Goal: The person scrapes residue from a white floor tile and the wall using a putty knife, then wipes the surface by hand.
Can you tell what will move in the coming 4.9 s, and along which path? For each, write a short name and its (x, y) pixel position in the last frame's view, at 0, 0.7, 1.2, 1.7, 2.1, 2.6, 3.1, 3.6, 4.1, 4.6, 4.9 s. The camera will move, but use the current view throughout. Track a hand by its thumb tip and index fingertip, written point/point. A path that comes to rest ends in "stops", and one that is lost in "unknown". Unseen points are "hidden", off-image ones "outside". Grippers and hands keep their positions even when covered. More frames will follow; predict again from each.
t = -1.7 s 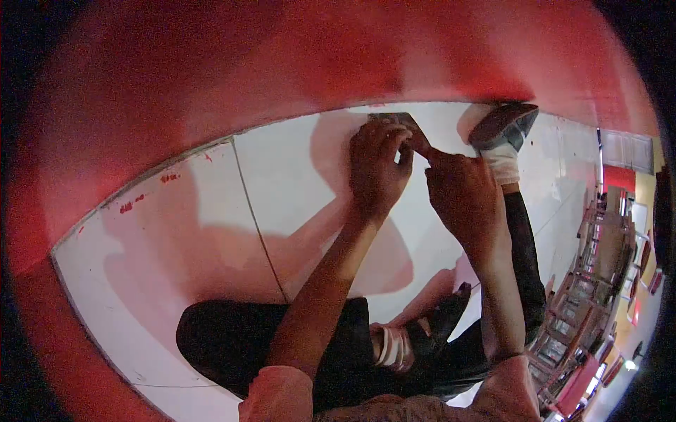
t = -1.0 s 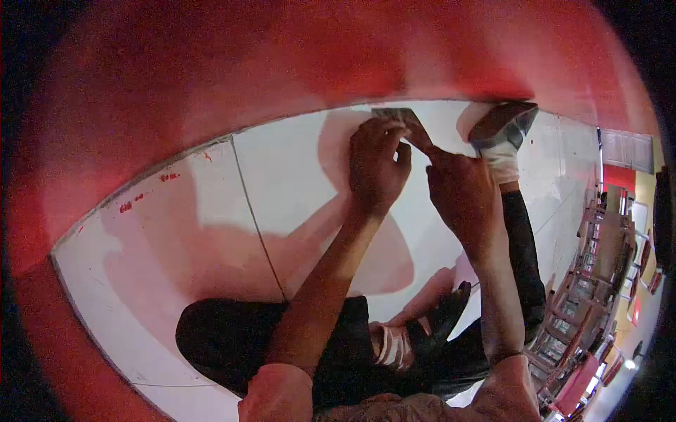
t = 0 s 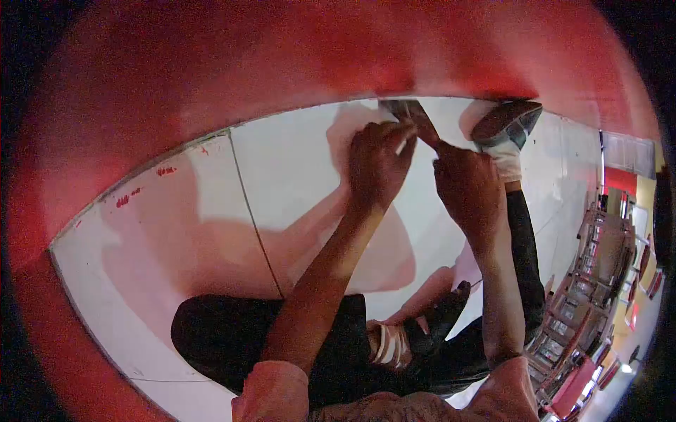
right hand: (438, 161)/(425, 133) (433, 160)/(422, 138) (438, 160)/(428, 139) (447, 162)/(441, 144) (431, 168)/(418, 132) (434, 167)/(424, 137) (433, 166)/(425, 138) (436, 162)/(425, 134) (434, 159)/(429, 150) (429, 162)/(409, 132) (441, 158)/(429, 141)

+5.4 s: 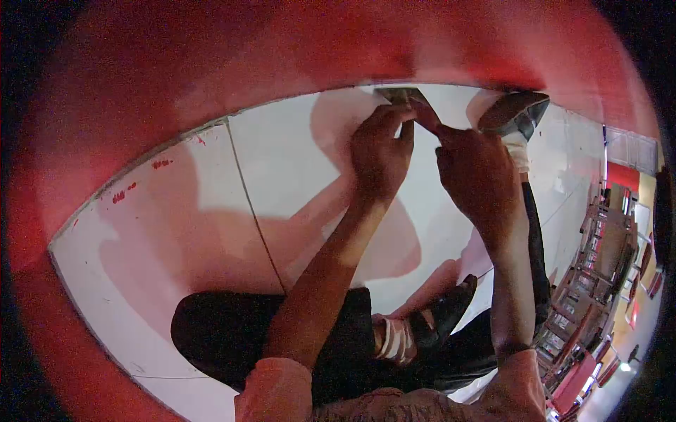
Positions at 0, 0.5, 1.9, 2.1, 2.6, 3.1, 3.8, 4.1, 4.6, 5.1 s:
metal putty knife: (423, 112) (421, 106) (498, 239) (514, 236) (513, 238) (507, 235) (522, 244) (538, 272) (572, 290) (548, 304)
left hand: (410, 120)/(412, 114) (411, 117)/(411, 108) (431, 111)/(382, 88) (477, 173)/(478, 153) (493, 159)/(490, 132) (325, 112)/(255, 105) (385, 306)/(358, 314) (239, 416)/(231, 414) (181, 356)/(167, 364) (220, 363)/(194, 355)
right hand: (447, 145)/(443, 137) (446, 143)/(440, 130) (497, 279)/(497, 260) (511, 275)/(510, 258) (512, 275)/(510, 258) (511, 275)/(507, 255) (516, 281)/(517, 258) (532, 299)/(537, 270) (554, 326)/(560, 295) (535, 334)/(539, 304)

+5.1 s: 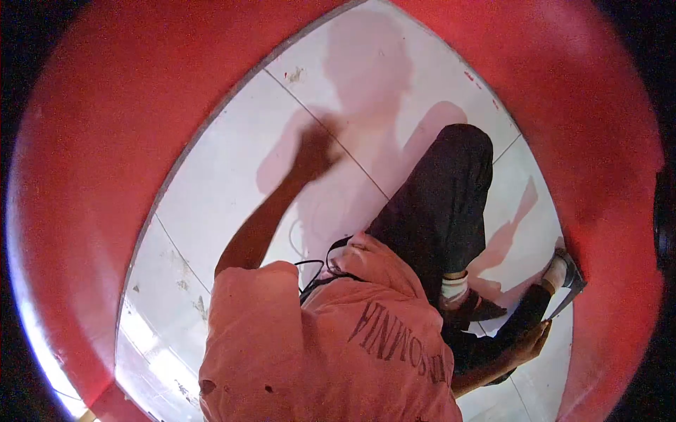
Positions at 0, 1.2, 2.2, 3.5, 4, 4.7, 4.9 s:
metal putty knife: (560, 307) (556, 293) (556, 290) (446, 179) (443, 161) (411, 175) (378, 158)
left hand: (343, 153)/(336, 128) (306, 151)/(296, 127) (369, 145)/(370, 119) (299, 169)/(292, 141) (292, 164)/(286, 142) (276, 73)/(273, 67) (322, 73)/(314, 67)
right hand: (545, 325)/(547, 320) (540, 314)/(542, 309) (545, 309)/(549, 301) (449, 204)/(451, 195) (445, 174)/(448, 169) (415, 205)/(419, 191) (391, 186)/(389, 173)

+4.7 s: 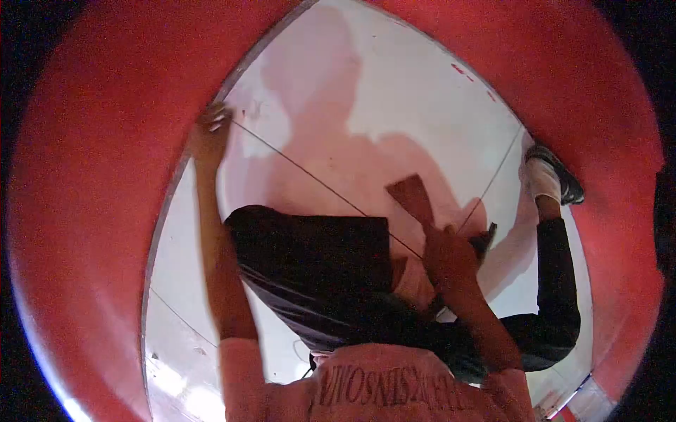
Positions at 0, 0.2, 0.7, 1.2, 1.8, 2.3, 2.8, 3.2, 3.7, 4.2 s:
metal putty knife: (419, 209) (379, 199) (348, 176) (350, 168) (361, 177) (342, 154) (294, 137) (269, 112) (262, 117) (260, 122)
left hand: (230, 114)/(225, 106) (286, 100)/(275, 94) (292, 92)/(282, 86) (313, 105)/(301, 92) (291, 89)/(280, 84) (218, 85)/(222, 80) (197, 108)/(189, 108) (188, 113)/(180, 110) stops
right hand: (430, 244)/(431, 227) (402, 233)/(397, 217) (368, 206)/(366, 186) (370, 197)/(370, 182) (378, 209)/(380, 195) (365, 196)/(358, 172) (308, 147)/(295, 129) (293, 131)/(282, 115) (288, 133)/(275, 118) (278, 134)/(268, 122)

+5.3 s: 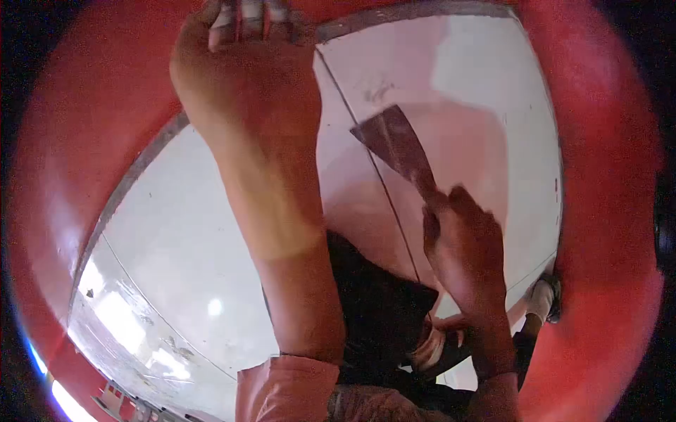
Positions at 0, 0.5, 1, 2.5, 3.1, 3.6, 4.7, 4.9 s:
metal putty knife: (411, 161) (397, 133) (391, 153) (369, 163) (384, 149) (384, 155) (432, 159) (438, 151)
left hand: (203, 14)/(219, 1) outside (206, 7)/outside (189, 32)/(201, 15) (196, 29)/(207, 14) (195, 45)/(217, 25) (347, 68)/(313, 54) (368, 71)/(318, 53)
right hand: (422, 185)/(411, 144) (427, 198)/(417, 161) (415, 216)/(405, 173) (393, 222)/(385, 175) (407, 212)/(400, 168) (411, 209)/(400, 165) (448, 204)/(443, 173) (456, 199)/(453, 169)

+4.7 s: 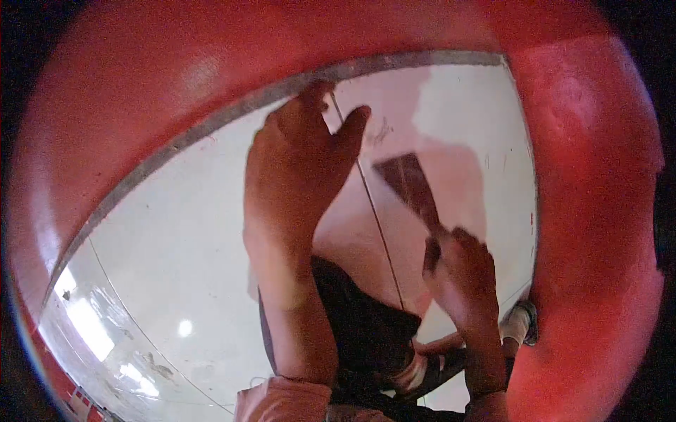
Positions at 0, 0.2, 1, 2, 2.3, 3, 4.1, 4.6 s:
metal putty knife: (419, 197) (425, 190) (436, 188) (435, 194) (442, 198) (449, 191) (427, 178) (429, 193)
left hand: (357, 113)/(326, 94) (375, 118)/(329, 93) (415, 196)/(426, 164) (408, 207)/(420, 186) (414, 198)/(427, 176) (416, 180)/(426, 165) (389, 186)/(404, 167) (389, 185)/(406, 167)
right hand: (432, 238)/(428, 210) (439, 234)/(437, 207) (441, 234)/(444, 217) (419, 263)/(432, 269) (436, 240)/(449, 263) (448, 219)/(461, 245) (416, 236)/(438, 262) (419, 240)/(441, 268)

